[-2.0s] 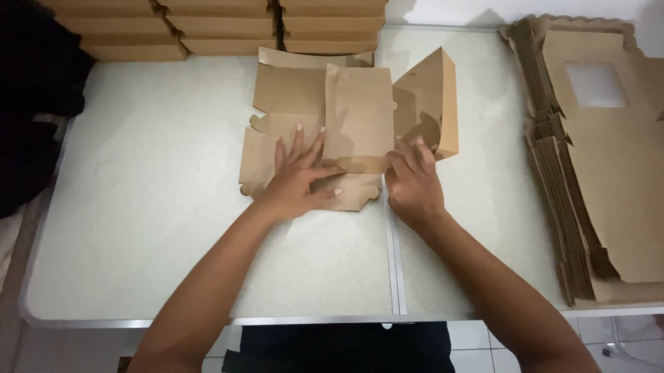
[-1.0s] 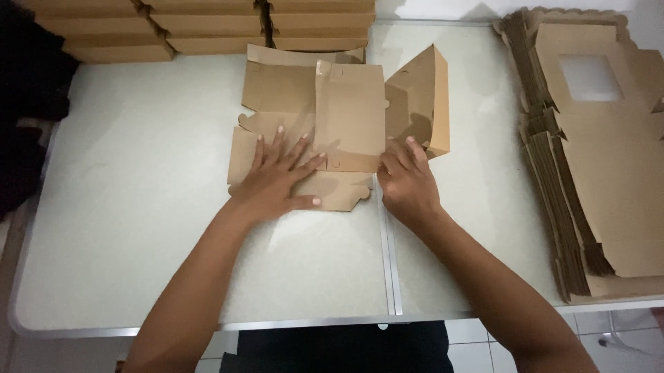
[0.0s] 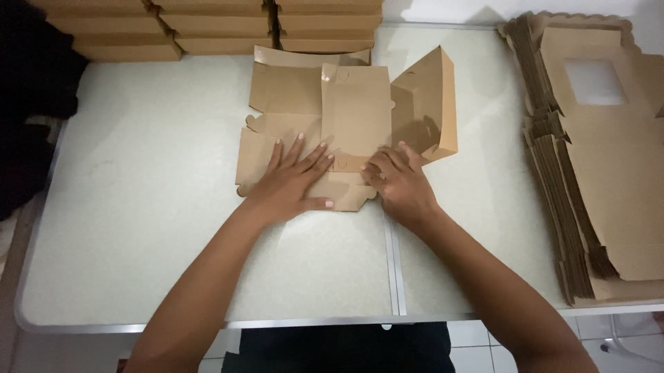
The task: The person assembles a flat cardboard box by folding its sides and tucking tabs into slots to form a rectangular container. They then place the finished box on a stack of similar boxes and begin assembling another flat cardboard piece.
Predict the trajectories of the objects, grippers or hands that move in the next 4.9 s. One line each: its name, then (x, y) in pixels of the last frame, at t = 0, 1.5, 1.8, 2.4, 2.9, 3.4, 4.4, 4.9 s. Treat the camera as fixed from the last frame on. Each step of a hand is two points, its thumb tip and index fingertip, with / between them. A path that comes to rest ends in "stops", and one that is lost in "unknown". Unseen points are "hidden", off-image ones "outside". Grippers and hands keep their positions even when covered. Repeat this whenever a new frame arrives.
brown cardboard box with hinged lid: (387, 112) (388, 124) (374, 139) (342, 97) (348, 113) (353, 104) (338, 118) (308, 110)
left hand: (338, 204)/(332, 158) (321, 173)/(317, 126) (310, 173)/(316, 133) (288, 151)/(280, 113) (316, 162)/(318, 146) (334, 179)/(337, 154) (325, 170)/(335, 157) (338, 172)/(355, 149)
right hand: (376, 180)/(370, 177) (373, 175)/(368, 175) (360, 198)/(361, 198) (393, 158)/(383, 168) (355, 201)/(364, 170) (376, 170)/(394, 150) (392, 164)/(434, 116) (361, 175)/(368, 149)

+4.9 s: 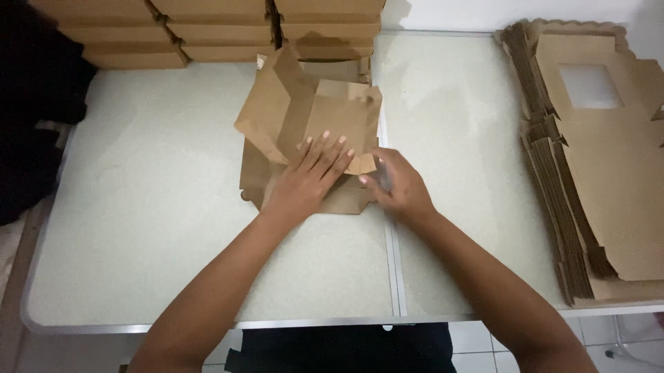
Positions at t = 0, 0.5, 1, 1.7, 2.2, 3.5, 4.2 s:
brown cardboard box with hinged lid: (309, 114) (310, 113) (304, 121) (307, 124) (310, 123) (321, 128) (320, 121)
left hand: (338, 174)/(355, 152) (333, 176)/(346, 158) (337, 176)/(338, 175) (333, 181)/(334, 180) (334, 181)/(332, 178) (353, 194)/(346, 200) (356, 190)/(351, 196)
right hand: (361, 177)/(368, 151) (364, 175)/(366, 152) (359, 179)/(355, 167) (362, 184)/(359, 170) (371, 176)/(371, 162) (358, 192)/(353, 186) (363, 185)/(352, 174)

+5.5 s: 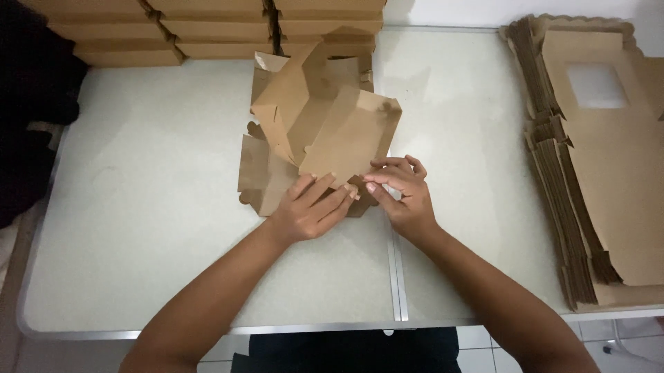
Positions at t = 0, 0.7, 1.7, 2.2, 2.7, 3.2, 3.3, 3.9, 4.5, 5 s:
brown cardboard box with hinged lid: (325, 121) (310, 134) (310, 126) (307, 133) (311, 132) stops
left hand: (352, 194)/(352, 199) (350, 209)/(347, 205) (355, 203)/(357, 201) (352, 199)/(352, 194) (351, 195)/(348, 194) (352, 190)/(346, 194) (351, 189)/(346, 191) (351, 192)/(347, 189) stops
right hand: (369, 183)/(361, 178) (357, 196)/(357, 208) (361, 206)/(349, 197) (353, 203)/(351, 197) (356, 198)/(357, 191) (359, 196)/(360, 189) (359, 196)/(358, 191) (357, 196)/(354, 190) (357, 196)/(355, 195) (357, 195)/(354, 189)

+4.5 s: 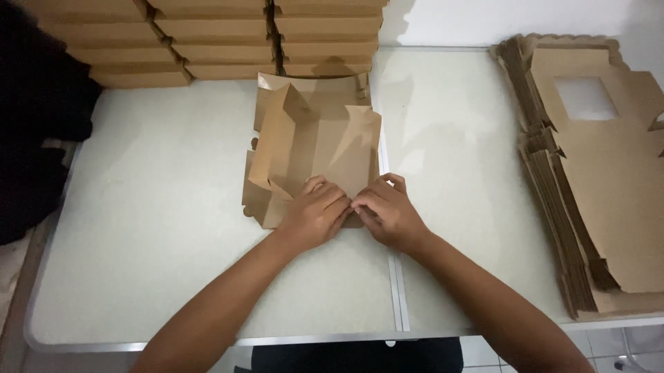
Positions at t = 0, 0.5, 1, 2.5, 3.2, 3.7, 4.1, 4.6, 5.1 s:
brown cardboard box with hinged lid: (314, 145) (315, 146) (315, 147) (339, 147) (332, 126) (323, 132) (308, 140) (302, 145) (302, 147)
left hand: (349, 208)/(347, 207) (349, 207)/(348, 206) (349, 209)/(349, 207) (331, 211)/(331, 210) (292, 173)/(300, 181) (323, 194)/(333, 190) (349, 208)/(343, 201) (342, 202)/(340, 206) (344, 197)/(344, 195)
right hand: (357, 208)/(354, 208) (357, 207)/(353, 202) (357, 209)/(344, 188) (411, 158)/(416, 156) (392, 173)/(401, 171) (365, 191)/(379, 170) (345, 209)/(355, 187) (347, 203)/(347, 195) (354, 198)/(351, 189)

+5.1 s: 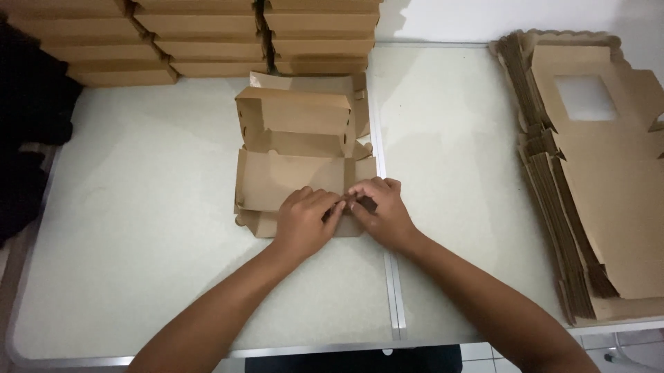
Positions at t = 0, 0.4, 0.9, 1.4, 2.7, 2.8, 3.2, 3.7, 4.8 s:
brown cardboard box with hinged lid: (296, 151) (296, 151) (298, 152) (307, 149) (298, 150) (299, 151) (313, 142) (372, 137) (384, 147)
left hand: (340, 203)/(340, 202) (344, 206)/(346, 203) (344, 209)/(352, 199) (352, 225)/(362, 189) (345, 209)/(346, 197) (344, 212)/(345, 194) (339, 212)/(346, 203) (342, 214)/(345, 204) (348, 211)/(348, 197)
right hand: (351, 203)/(348, 194) (353, 198)/(352, 194) (354, 196)/(355, 189) (362, 188)/(363, 183) (347, 203)/(349, 194) (347, 203)/(350, 195) (347, 210)/(349, 205) (347, 208)/(348, 204) (347, 213)/(351, 210)

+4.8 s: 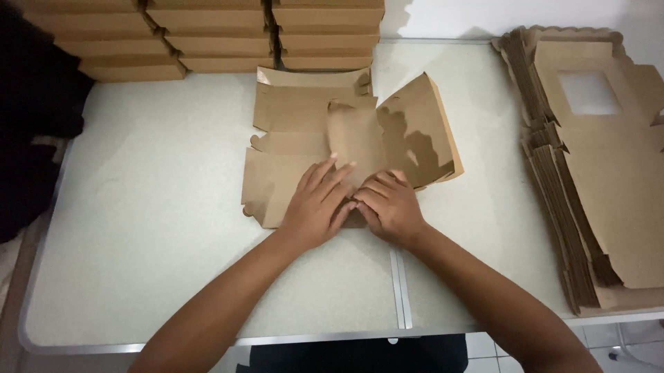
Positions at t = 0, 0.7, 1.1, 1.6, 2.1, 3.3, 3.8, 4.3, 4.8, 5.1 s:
brown cardboard box with hinged lid: (389, 138) (368, 133) (351, 155) (356, 168) (364, 172) (367, 178) (368, 176) (361, 162) (366, 163) (365, 167)
left hand: (354, 201)/(354, 188) (307, 168)/(315, 167) (292, 164)/(278, 158) (315, 174)/(266, 132) (332, 188)/(311, 142) (338, 206)/(333, 170) (341, 202)/(332, 169) (304, 170)/(307, 170) (308, 169)/(315, 173) (308, 168)/(309, 175)
right hand: (353, 204)/(356, 201) (374, 208)/(379, 199) (430, 157)/(441, 120) (428, 151)/(405, 131) (417, 156)/(415, 131) (413, 156)/(397, 130) (417, 154)/(400, 126) (406, 167)/(416, 133) (403, 178)/(422, 138) (402, 181)/(420, 143)

